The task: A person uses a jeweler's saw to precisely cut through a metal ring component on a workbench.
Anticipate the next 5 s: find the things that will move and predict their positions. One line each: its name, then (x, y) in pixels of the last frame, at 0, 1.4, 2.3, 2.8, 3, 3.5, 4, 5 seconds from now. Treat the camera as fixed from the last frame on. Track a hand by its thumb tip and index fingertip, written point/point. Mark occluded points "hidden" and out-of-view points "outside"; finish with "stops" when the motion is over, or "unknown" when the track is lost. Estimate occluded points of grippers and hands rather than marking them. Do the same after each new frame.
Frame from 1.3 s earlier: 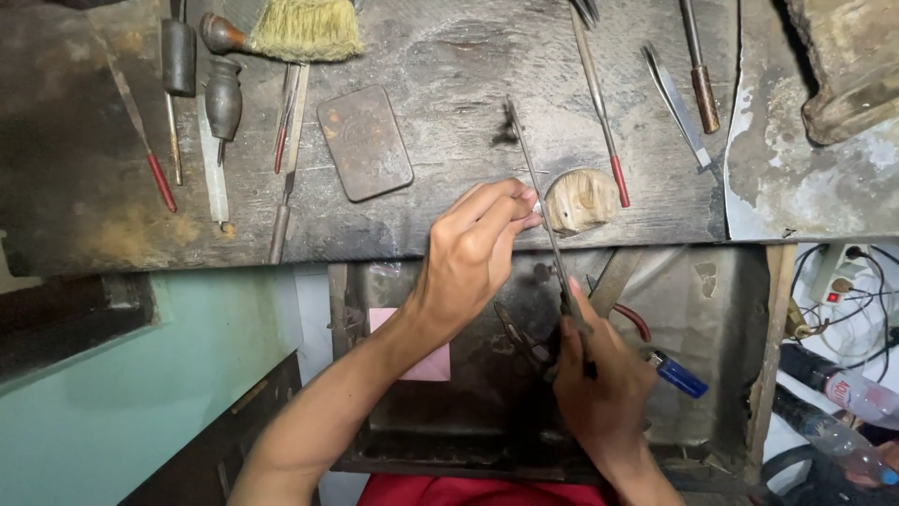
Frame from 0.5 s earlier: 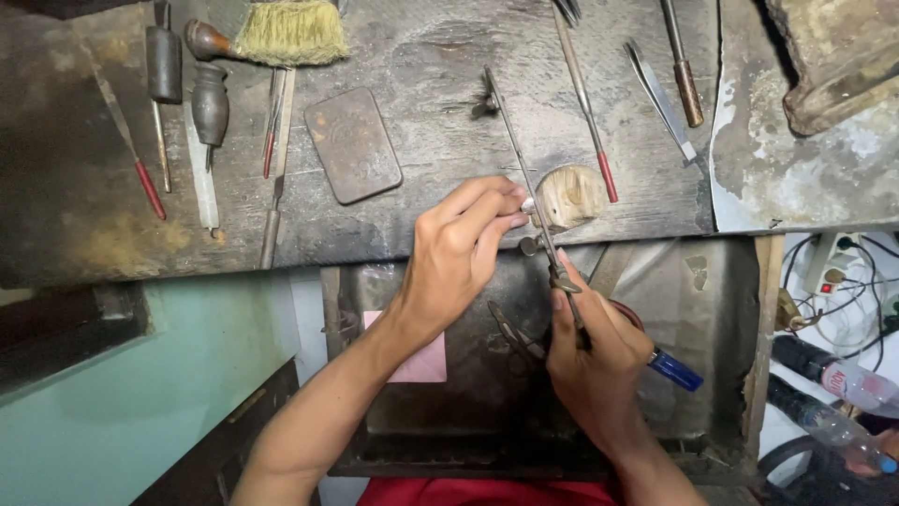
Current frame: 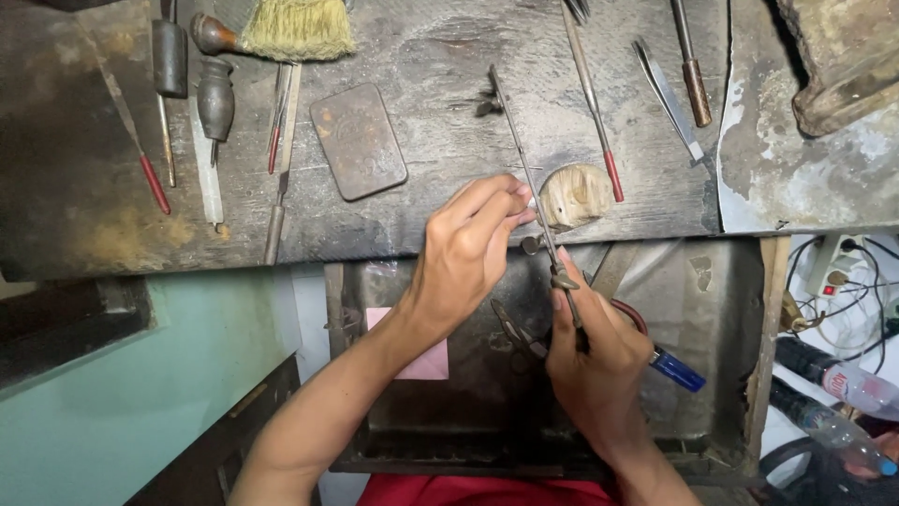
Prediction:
jeweler's saw: (538, 205) (538, 201) (553, 219) (542, 204) (541, 205) (569, 248) (546, 210) (545, 221)
left hand: (512, 206)/(522, 210) (518, 209)/(522, 210) (528, 205)/(528, 208) (520, 207)/(521, 216) (517, 206)/(523, 215) (527, 209)/(524, 207) (530, 211)/(527, 209) (509, 207)/(522, 210)
right hand: (562, 294)/(557, 259) (563, 287)/(556, 261) (569, 303)/(575, 272) (565, 290)/(561, 256) (564, 292)/(557, 261) (573, 342)/(578, 311) (569, 292)/(570, 262) (571, 307)/(565, 276)

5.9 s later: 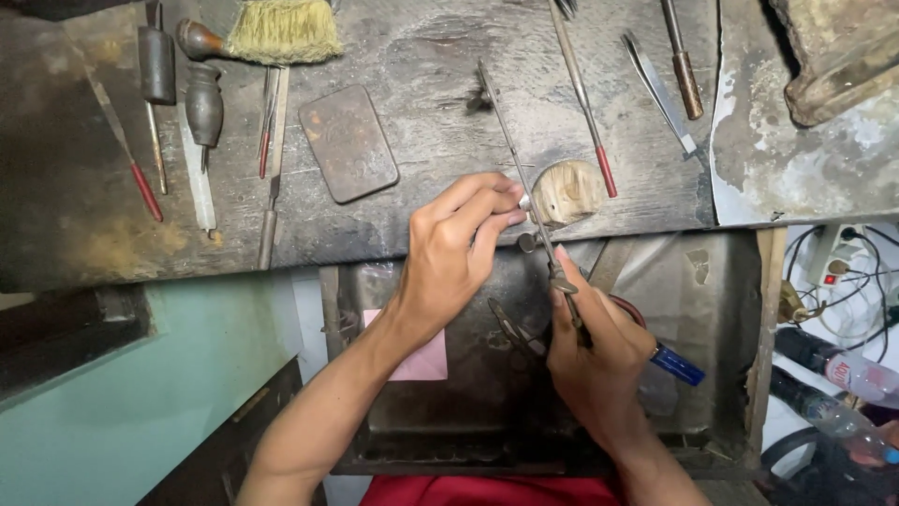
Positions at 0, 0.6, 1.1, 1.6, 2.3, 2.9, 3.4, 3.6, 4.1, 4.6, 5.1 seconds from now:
jeweler's saw: (532, 204) (528, 201) (557, 233) (537, 210) (527, 200) (553, 246) (537, 206) (528, 199) (501, 206) (518, 218) (579, 231)
right hand: (560, 287)/(559, 253) (555, 286)/(550, 253) (571, 334)/(573, 307) (565, 292)/(565, 259) (562, 287)/(553, 257) (574, 334)/(577, 308) (565, 291)/(565, 258) (556, 285)/(552, 255) (549, 284)/(548, 249) (564, 300)/(557, 269) (589, 333)/(587, 298)

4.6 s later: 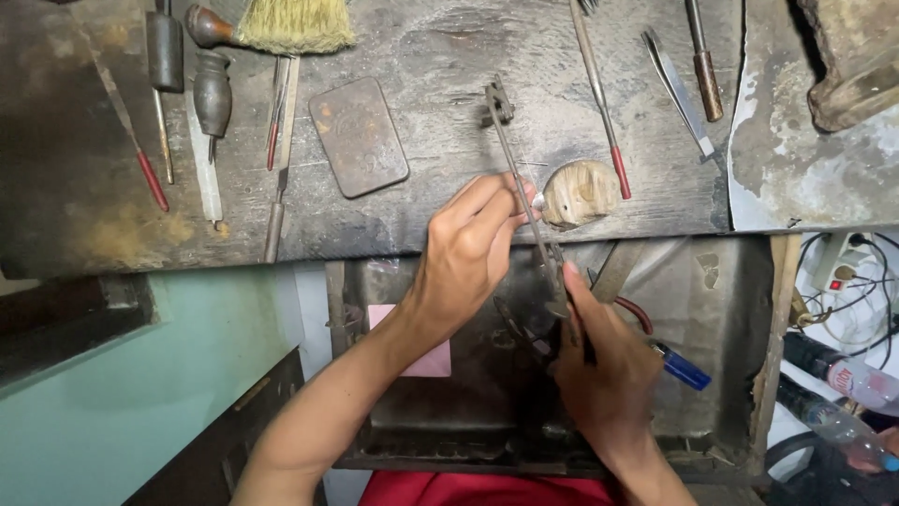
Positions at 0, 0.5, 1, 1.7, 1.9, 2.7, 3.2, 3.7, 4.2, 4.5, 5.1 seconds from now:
jeweler's saw: (531, 218) (592, 232) (541, 203) (546, 218) (553, 236) (548, 206) (543, 202) (552, 237) (551, 212) (546, 205) (549, 219)
right hand: (575, 303)/(570, 271) (599, 336)/(597, 301) (574, 287)/(572, 254) (580, 302)/(569, 268) (571, 322)/(572, 293) (578, 290)/(575, 257) (568, 286)/(569, 253) (562, 327)/(571, 297) (579, 299)/(576, 265) (570, 290)/(568, 257) (576, 304)/(572, 269)

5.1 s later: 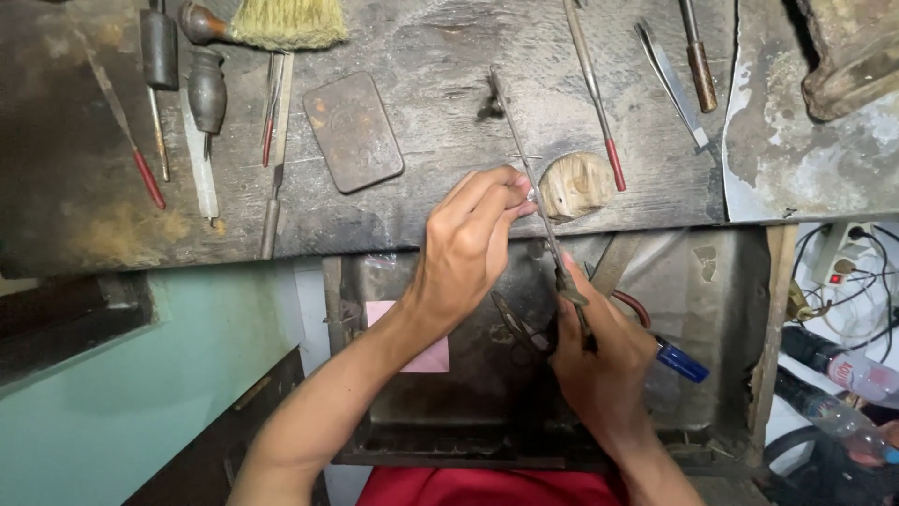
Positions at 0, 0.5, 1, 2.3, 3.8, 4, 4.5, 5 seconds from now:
jeweler's saw: (542, 211) (573, 234) (541, 195) (670, 249) (759, 165) (762, 170) (762, 172) (716, 190)
silver metal ring: (531, 194) (532, 196) (533, 192) (532, 191) (564, 227) (566, 226) (564, 226) (534, 189)
left hand: (512, 196)/(519, 205) (515, 199)/(515, 211) (528, 202)/(527, 202) (527, 199)/(526, 175) (554, 241)/(531, 183) (555, 239)/(532, 181) (560, 247)/(525, 176) (532, 203)/(507, 153)
right hand: (570, 295)/(566, 261) (579, 329)/(578, 297) (558, 276)/(554, 251) (605, 329)/(613, 311) (575, 239)/(616, 191) (576, 240)/(620, 191) (575, 239)/(622, 193) (633, 240)/(706, 159)

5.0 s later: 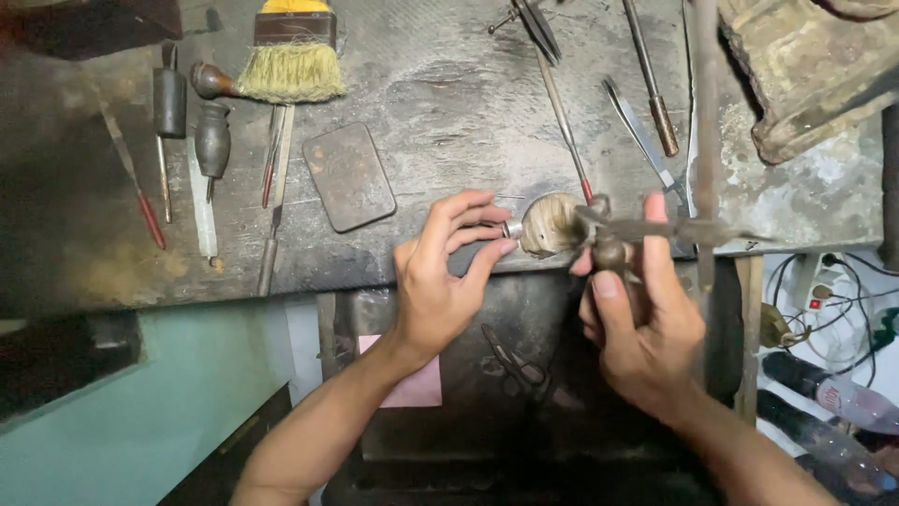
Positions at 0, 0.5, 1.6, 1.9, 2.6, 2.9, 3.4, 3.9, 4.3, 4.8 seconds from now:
jeweler's saw: (674, 229) (573, 246) (571, 287) (569, 236) (555, 235) (564, 292) (552, 238) (525, 235) (523, 229) (536, 276)
left hand: (512, 241)/(487, 197) (515, 241)/(521, 236) (515, 232)/(522, 224) (515, 240)/(522, 230) (512, 235)/(519, 232) (513, 232)/(514, 237) (512, 238)/(515, 231) (503, 234)/(504, 240) stops
right hand: (605, 274)/(664, 201) (560, 337)/(556, 305) (541, 371)/(546, 341) (551, 324)/(551, 295) (549, 320)/(544, 293) (549, 371)/(550, 342) (561, 321)/(555, 316) (558, 317)/(547, 284) (547, 317)/(538, 325) (549, 366)/(554, 341)

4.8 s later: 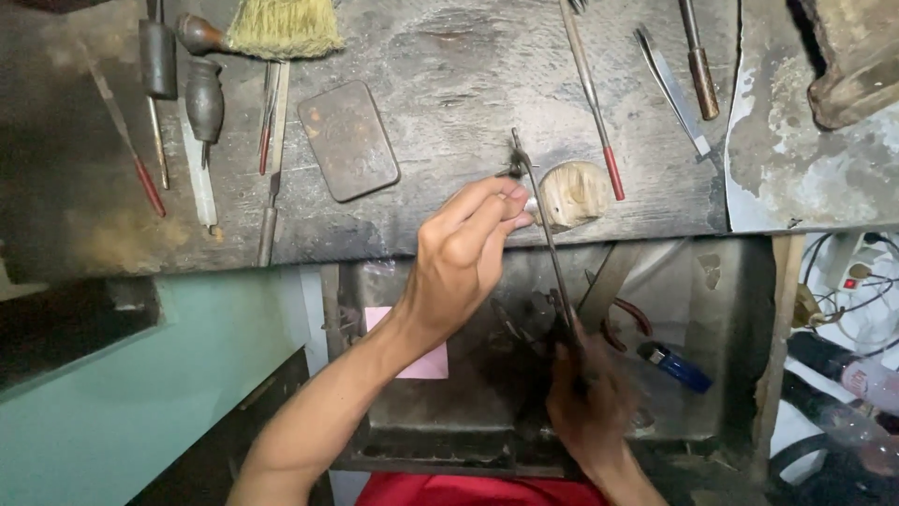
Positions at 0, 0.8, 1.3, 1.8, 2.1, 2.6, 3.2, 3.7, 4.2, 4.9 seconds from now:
jeweler's saw: (553, 253) (538, 203) (536, 204) (551, 254) (595, 220) (570, 202) (560, 253) (542, 214) (537, 205) (594, 223)
right hand: (562, 348)/(569, 323) (565, 298)/(555, 311) (565, 302)/(554, 321) (562, 351)/(568, 325) (577, 313)/(575, 285) (564, 296)/(562, 267) (574, 348)/(574, 320) (569, 303)/(568, 268) (565, 298)/(556, 269) (573, 312)/(568, 285)

